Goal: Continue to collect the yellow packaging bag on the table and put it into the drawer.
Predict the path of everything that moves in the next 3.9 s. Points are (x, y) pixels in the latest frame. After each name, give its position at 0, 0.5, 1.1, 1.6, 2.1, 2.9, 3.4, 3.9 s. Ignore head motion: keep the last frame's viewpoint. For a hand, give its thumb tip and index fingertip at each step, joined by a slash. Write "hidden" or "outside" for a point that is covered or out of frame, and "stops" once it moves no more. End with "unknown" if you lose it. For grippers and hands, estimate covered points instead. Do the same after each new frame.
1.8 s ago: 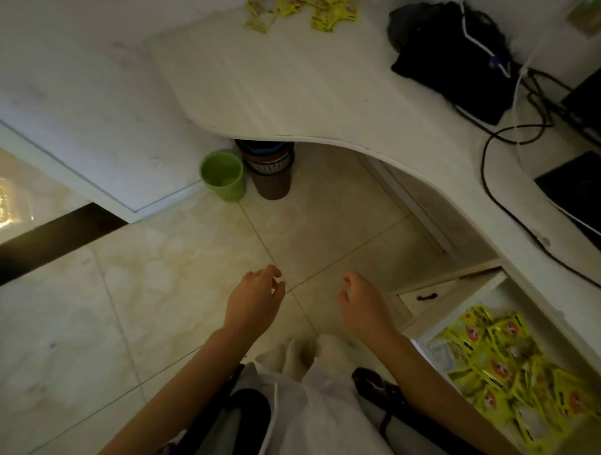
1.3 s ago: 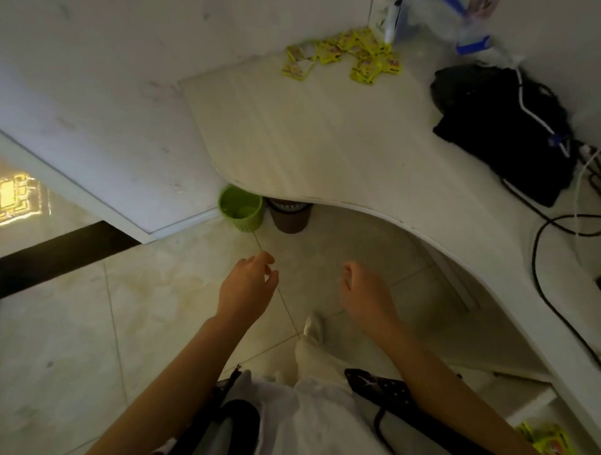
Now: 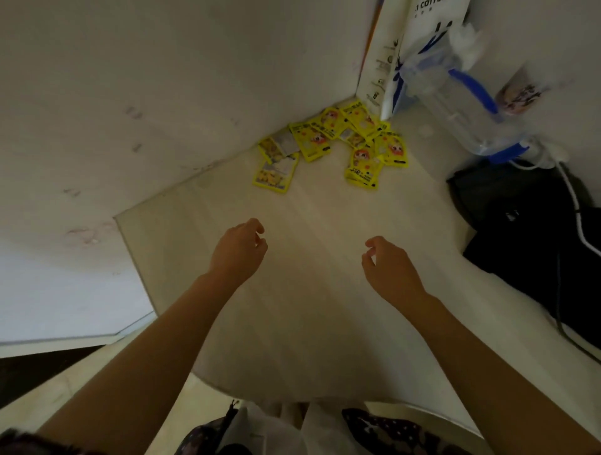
bunch of yellow snack packets: (277, 166) (277, 166) (285, 172) (298, 192) (293, 141) (285, 181) (286, 177) (304, 147)
bunch of yellow snack packets: (367, 164) (367, 164) (364, 169) (365, 184) (387, 136) (392, 175) (395, 170) (370, 185)
left hand: (261, 237)/(261, 230) (273, 185)/(268, 181) (288, 179)/(265, 168) (298, 199)/(287, 192) (289, 152)/(280, 138) (284, 193)/(272, 180) (285, 182)/(271, 170) (312, 151)/(294, 142)
right hand: (366, 252)/(367, 242) (375, 182)/(379, 180) (359, 167)/(389, 166) (363, 184)/(372, 185) (382, 136)/(397, 140) (390, 181)/(408, 176) (393, 175)/(406, 172) (374, 186)/(385, 184)

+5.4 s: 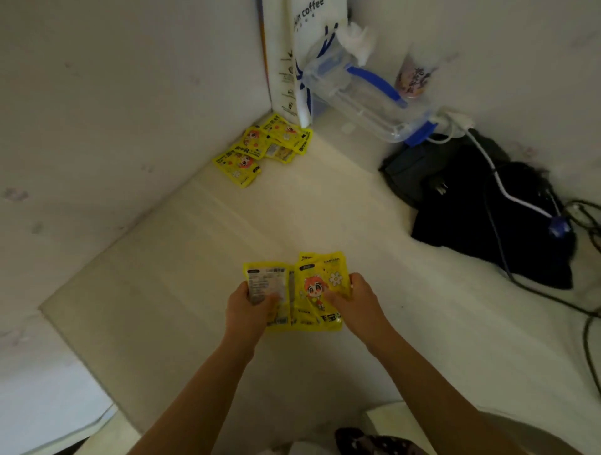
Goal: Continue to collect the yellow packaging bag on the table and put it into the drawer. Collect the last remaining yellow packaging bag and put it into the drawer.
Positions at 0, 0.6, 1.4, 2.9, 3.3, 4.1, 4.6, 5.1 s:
bunch of yellow snack packets: (269, 294) (318, 394) outside outside outside outside stops
bunch of yellow snack packets: (322, 288) (388, 429) outside outside outside outside stops
left hand: (276, 295)/(271, 286) (325, 409)/(325, 391) outside outside outside outside outside outside
right hand: (324, 289)/(335, 284) (394, 446)/(406, 442) outside outside outside outside outside outside

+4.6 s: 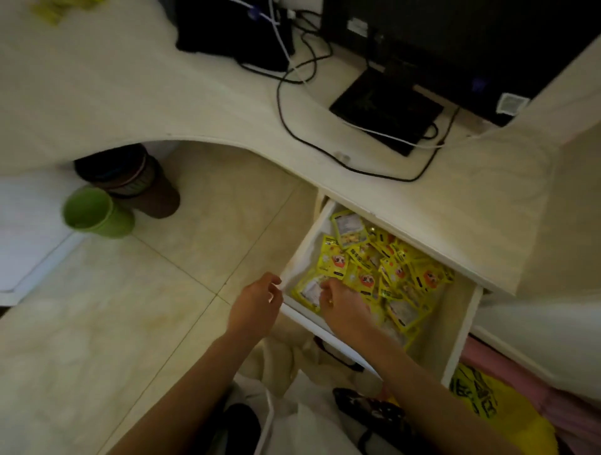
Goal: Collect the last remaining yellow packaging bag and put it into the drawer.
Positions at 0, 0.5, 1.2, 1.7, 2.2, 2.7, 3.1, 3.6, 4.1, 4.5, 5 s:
bunch of yellow snack packets: (51, 9) (51, 9) (51, 9) (51, 9) (51, 9) (51, 9) (52, 3) (54, 30) (52, 61) (56, 59) (33, 72)
bunch of yellow snack packets: (86, 3) (86, 3) (86, 3) (86, 3) (86, 3) (86, 3) outside (95, 20) (93, 54) (100, 54) (114, 57)
left hand: (277, 289)/(280, 280) (121, 289)/(125, 282) (40, 177)/(46, 175) (34, 97)/(40, 99) (15, 42)/(21, 44) (27, 8)/(30, 4) (60, 9)/outside (62, 34)/(55, 21) (63, 52)/(52, 53) (44, 56)/(40, 45) (28, 66)/(20, 68)
right hand: (324, 290)/(321, 284) (182, 271)/(186, 266) (96, 150)/(103, 150) (80, 67)/(85, 67) (70, 21)/(77, 22) outside outside (74, 28)/(75, 12) (84, 49)/(80, 36) (91, 51)/(98, 26) (109, 41)/(116, 39)

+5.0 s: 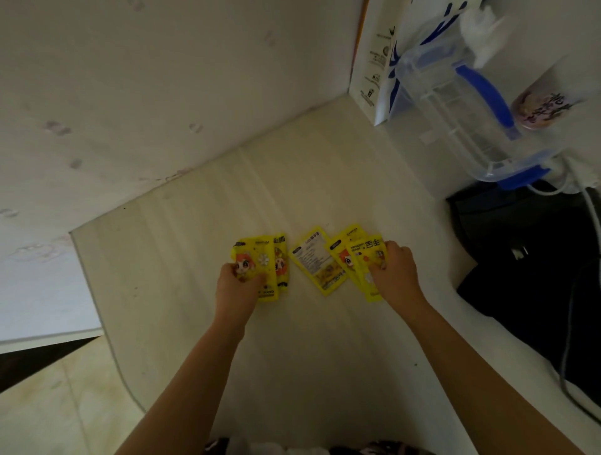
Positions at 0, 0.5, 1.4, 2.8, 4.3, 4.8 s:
bunch of yellow snack packets: (259, 266) (270, 264) (270, 280) (234, 384) outside outside
bunch of yellow snack packets: (360, 260) (357, 257) (323, 262) (304, 409) outside outside
left hand: (262, 273)/(249, 268) (282, 268)/(250, 263) (279, 283)/(250, 270) (238, 393)/(232, 376) outside outside
right hand: (373, 261)/(379, 250) (358, 259)/(374, 247) (329, 256)/(335, 254) (309, 415)/(318, 400) outside outside

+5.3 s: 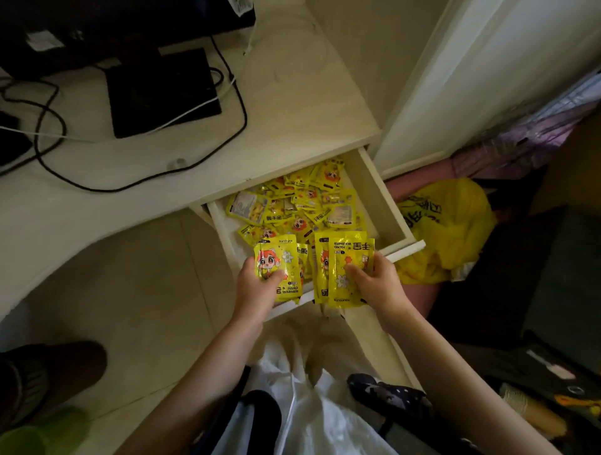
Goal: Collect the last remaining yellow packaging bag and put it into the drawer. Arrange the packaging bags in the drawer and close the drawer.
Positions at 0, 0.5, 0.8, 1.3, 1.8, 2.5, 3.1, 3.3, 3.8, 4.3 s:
bunch of yellow snack packets: (279, 268) (276, 257) (259, 251) (262, 249) (261, 246) stops
bunch of yellow snack packets: (344, 268) (330, 231) (294, 220) (282, 207) (276, 205) stops
white drawer with black handle: (310, 225) (310, 225) (310, 225) (310, 225) (310, 225) (310, 225) (315, 229) (315, 229) (310, 222) (302, 207)
left hand: (284, 268)/(269, 258) (288, 249)/(270, 247) (275, 243)/(262, 244) (262, 253)/(259, 253) (274, 263)/(258, 258) (281, 315)/(287, 319) (282, 305)/(287, 303) (282, 305)/(287, 305) (273, 288)/(280, 289) (258, 253)/(265, 255)
right hand: (347, 262)/(348, 255) (331, 216)/(327, 215) (293, 210)/(295, 216) (291, 200)/(283, 199) (315, 205)/(309, 200) (367, 272)/(361, 276) (377, 259)/(372, 257) (378, 258)/(371, 257) (368, 244)/(364, 247) (351, 213)/(348, 219)

